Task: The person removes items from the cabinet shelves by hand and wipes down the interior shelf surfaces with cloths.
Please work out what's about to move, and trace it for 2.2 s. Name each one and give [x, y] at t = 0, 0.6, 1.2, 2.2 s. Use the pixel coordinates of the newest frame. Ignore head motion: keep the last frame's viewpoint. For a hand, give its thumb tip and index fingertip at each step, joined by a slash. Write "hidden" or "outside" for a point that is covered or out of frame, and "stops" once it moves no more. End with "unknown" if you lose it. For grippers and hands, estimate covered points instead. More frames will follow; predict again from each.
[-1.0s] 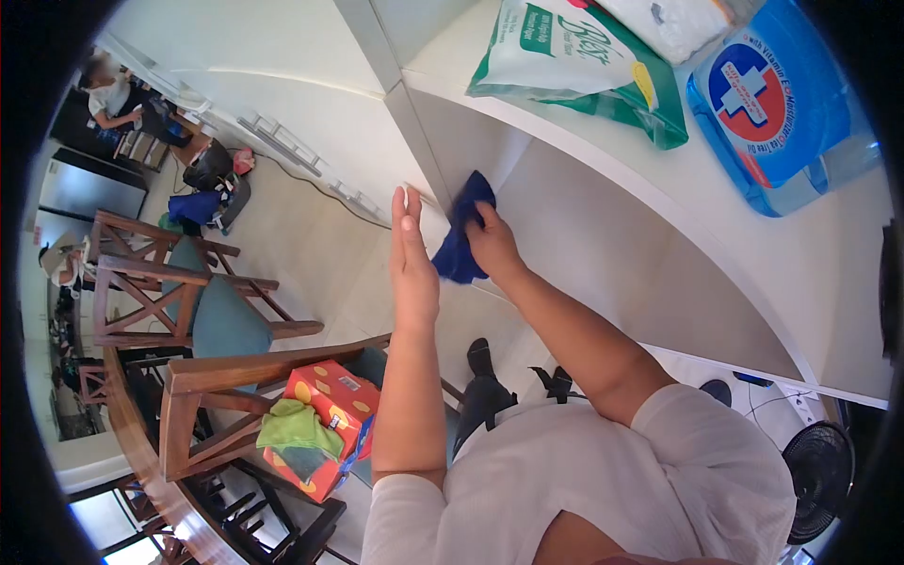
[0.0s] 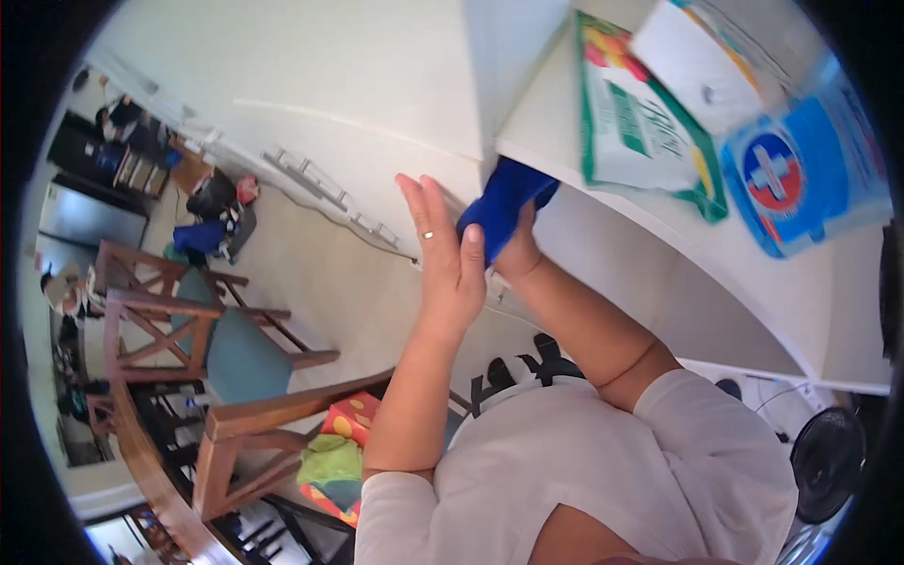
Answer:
dark blue cloth: [501, 205] [525, 211] [539, 215] [516, 215]
left hand: [471, 225]/[420, 174] [484, 269]/[447, 229] [517, 286]/[481, 251] [500, 291]/[467, 267]
right hand: [478, 194]/[490, 157] [484, 89]/[491, 64] [491, 180]/[491, 163] [501, 218]/[509, 190]

